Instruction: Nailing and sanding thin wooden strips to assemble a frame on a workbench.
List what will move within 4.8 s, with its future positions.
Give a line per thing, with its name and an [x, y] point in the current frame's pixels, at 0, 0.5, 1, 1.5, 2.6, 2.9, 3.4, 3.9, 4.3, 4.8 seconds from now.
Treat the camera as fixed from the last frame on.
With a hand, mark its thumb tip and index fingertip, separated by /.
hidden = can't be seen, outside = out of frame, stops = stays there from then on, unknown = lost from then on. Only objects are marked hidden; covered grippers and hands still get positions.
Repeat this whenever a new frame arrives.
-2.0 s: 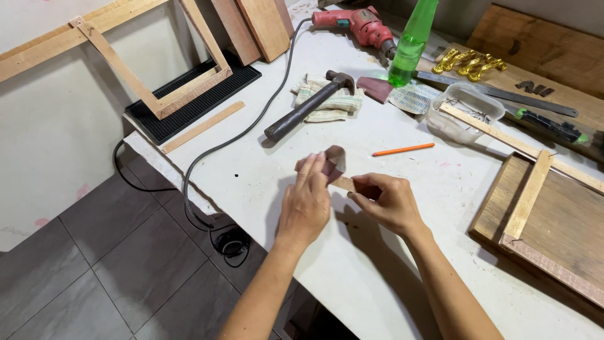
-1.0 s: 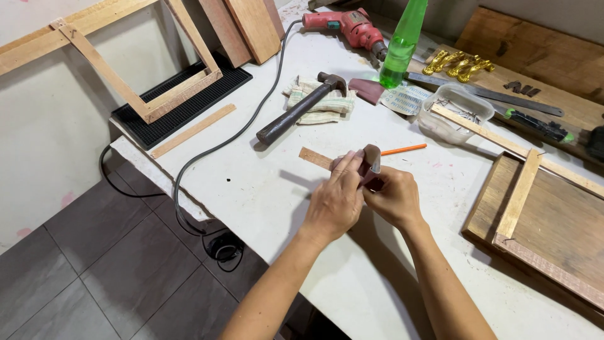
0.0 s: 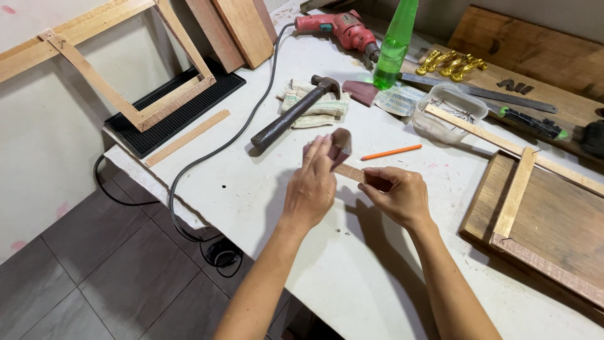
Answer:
maroon sandpaper sheet: [337, 149] [320, 143] [359, 149] [377, 162] [450, 190] [455, 192] [528, 208] [561, 230] [584, 229] outside
short thin wooden strip: [348, 172] [343, 169] [361, 176] [425, 181] [412, 185] [428, 185] [474, 201] [516, 214] [540, 222] [593, 226]
left hand: [324, 167]/[325, 157] [313, 166]/[313, 141] [350, 159]/[342, 158] [352, 160]/[355, 149] [381, 174]/[391, 159] [425, 185]/[426, 183] [453, 201]/[452, 193] [484, 217]/[491, 205] [546, 225]/[548, 211] [547, 225]/[552, 211]
right hand: [363, 186]/[367, 172] [366, 187]/[371, 175] [370, 184]/[369, 165] [361, 195]/[360, 156] [450, 202]/[444, 173] [454, 209]/[447, 174] [520, 217]/[523, 186] [555, 237]/[557, 210] [564, 236]/[579, 206] outside

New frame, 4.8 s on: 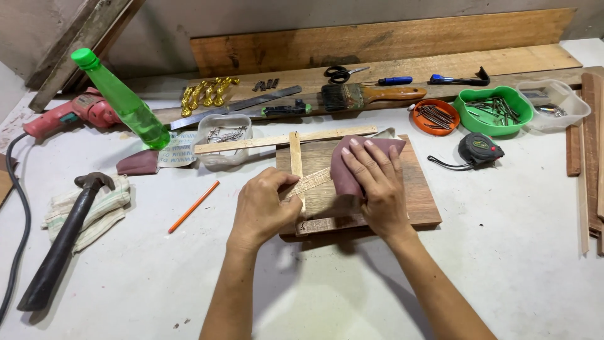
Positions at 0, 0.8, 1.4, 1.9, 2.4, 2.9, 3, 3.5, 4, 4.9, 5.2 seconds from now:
maroon sandpaper sheet: [357, 165] [362, 192] [427, 194] [487, 185] [492, 192] [500, 195] [493, 197] [542, 203] [580, 218] [588, 227] outside
short thin wooden strip: [319, 178] [329, 203] [388, 205] [434, 190] [450, 196] [458, 196] [456, 195] [497, 193] [543, 206] [548, 215] [589, 216]
left hand: [295, 197]/[295, 183] [331, 206]/[333, 190] [376, 208]/[380, 194] [395, 209]/[401, 196] [423, 208]/[425, 195] [449, 202]/[457, 192] [457, 193]/[460, 188] [458, 197]/[468, 196] [492, 206]/[505, 196] [538, 213]/[550, 210] [540, 211]/[553, 201]
right hand: [344, 182]/[345, 152] [358, 205]/[348, 182] [422, 205]/[413, 179] [486, 198]/[479, 168] [492, 205]/[481, 178] [493, 211]/[487, 179] [485, 212]/[481, 181] [524, 212]/[529, 187] [571, 231]/[567, 201] [574, 240]/[574, 208] outside

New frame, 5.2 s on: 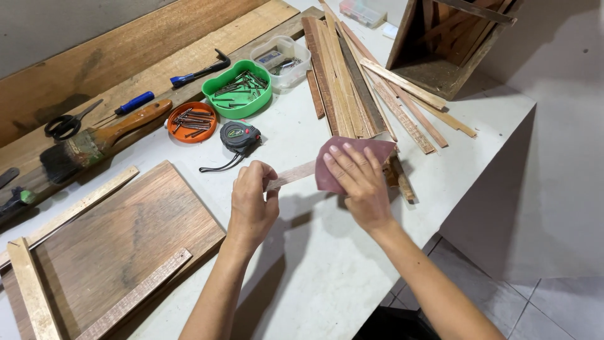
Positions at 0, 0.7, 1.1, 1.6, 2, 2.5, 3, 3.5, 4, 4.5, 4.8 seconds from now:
maroon sandpaper sheet: [346, 163] [376, 160] [349, 166] [352, 166] [371, 159] [340, 167] [319, 174] [330, 158] [275, 191] [264, 202] [266, 195]
short thin wooden strip: [302, 171] [331, 167] [317, 172] [315, 172] [322, 167] [303, 174] [286, 186] [287, 174] [299, 155] [236, 197] [202, 219]
left hand: [273, 187]/[269, 178] [289, 185]/[290, 174] [317, 174]/[315, 166] [304, 177]/[302, 166] [285, 185]/[280, 173] [294, 181]/[287, 169] [285, 187]/[280, 173] [259, 199]/[260, 187] [280, 220]/[249, 168] [245, 206]/[229, 169] [283, 210]/[269, 185]
right hand: [342, 175]/[326, 159] [377, 171]/[360, 151] [345, 180]/[326, 161] [344, 177]/[330, 159] [377, 171]/[354, 150] [339, 179]/[320, 164] [323, 190]/[297, 170] [338, 173]/[310, 152] [280, 227]/[265, 180] [290, 211]/[262, 164] [280, 203]/[284, 162]

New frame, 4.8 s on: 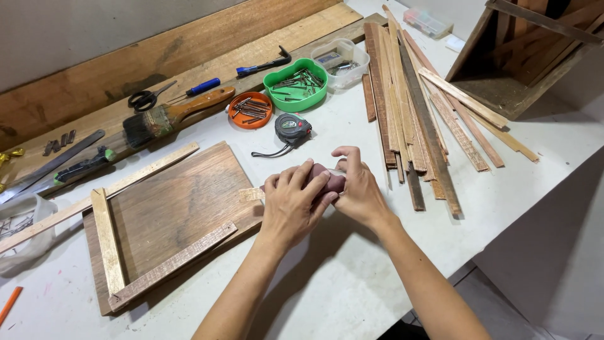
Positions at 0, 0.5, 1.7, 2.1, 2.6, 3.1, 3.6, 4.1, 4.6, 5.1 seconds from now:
maroon sandpaper sheet: [321, 179] [267, 172] [216, 193] [236, 199] [168, 211] [190, 218] [76, 254] [105, 277] [112, 273] [123, 271]
short thin wooden strip: [257, 194] [295, 181] [258, 194] [259, 194] [222, 205] [219, 214] [165, 252] [153, 258] stops
left hand: [334, 196]/[325, 171] [277, 184]/[273, 172] [223, 193]/[219, 191] [249, 205]/[243, 196] [176, 210]/[171, 211] [193, 221]/[195, 219] [74, 261]/[78, 261] [106, 279]/[106, 280] [123, 271]/[116, 273] [128, 273]/[122, 274]
right hand: [328, 192]/[339, 153] [314, 192]/[318, 176] [280, 202]/[287, 185] [258, 203]/[263, 192] [255, 209]/[264, 193] [238, 218]/[249, 201] [201, 242]/[208, 225] [179, 254]/[182, 234] [177, 258]/[185, 235] [166, 263]/[171, 242]

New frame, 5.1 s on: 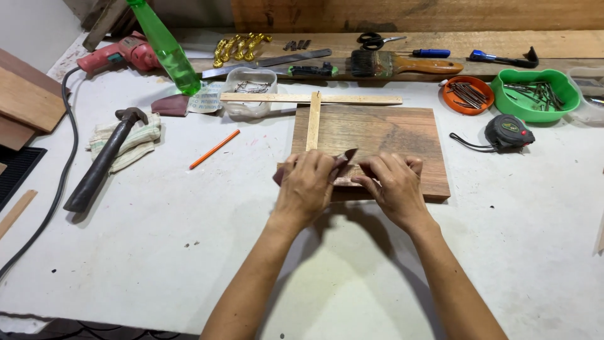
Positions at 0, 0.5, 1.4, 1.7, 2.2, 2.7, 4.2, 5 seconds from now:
maroon sandpaper sheet: [330, 165] [301, 161] [208, 170] [189, 170] [159, 179] [175, 182] [140, 190] [140, 193]
short thin wooden strip: [345, 171] [304, 166] [241, 177] [227, 177] [197, 184] [201, 191] [198, 199] [191, 202]
left hand: [331, 169]/[329, 167] [305, 165]/[300, 162] [215, 170]/[211, 168] [200, 170]/[191, 166] [163, 178]/[157, 174] [187, 179]/[182, 176] [158, 182]/[151, 179] [150, 192]/[144, 186]
right hand: [355, 180]/[364, 167] [315, 175]/[324, 159] [263, 182]/[271, 169] [241, 185]/[247, 169] [227, 188]/[235, 175] [213, 191]/[218, 188] [233, 200]/[226, 217] [213, 202]/[225, 210]

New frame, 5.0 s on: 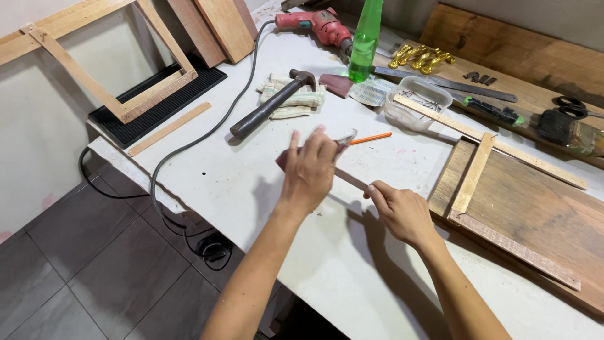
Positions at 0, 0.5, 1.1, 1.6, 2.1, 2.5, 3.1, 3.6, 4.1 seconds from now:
maroon sandpaper sheet: [326, 151] [299, 150] [289, 152] [304, 159] [272, 120] [318, 145] [285, 153] [237, 151] [181, 129]
short thin wooden strip: [349, 178] [331, 167] [315, 168] [321, 171] [324, 130] [356, 132] [329, 131] [264, 130] [207, 117]
left hand: [333, 154]/[332, 147] [307, 148]/[306, 143] [295, 153]/[294, 148] [316, 161]/[319, 151] [273, 126]/[268, 122] [320, 149]/[317, 143] [300, 164]/[282, 137] [241, 160]/[233, 141] [184, 143]/[174, 129]
right hand: [371, 189]/[372, 201] [363, 182]/[367, 186] [345, 183]/[352, 179] [339, 179]/[346, 180] [336, 160]/[334, 156] [349, 140]/[332, 143] [325, 139]/[319, 136] [266, 139]/[268, 129] [232, 116]/[250, 98]

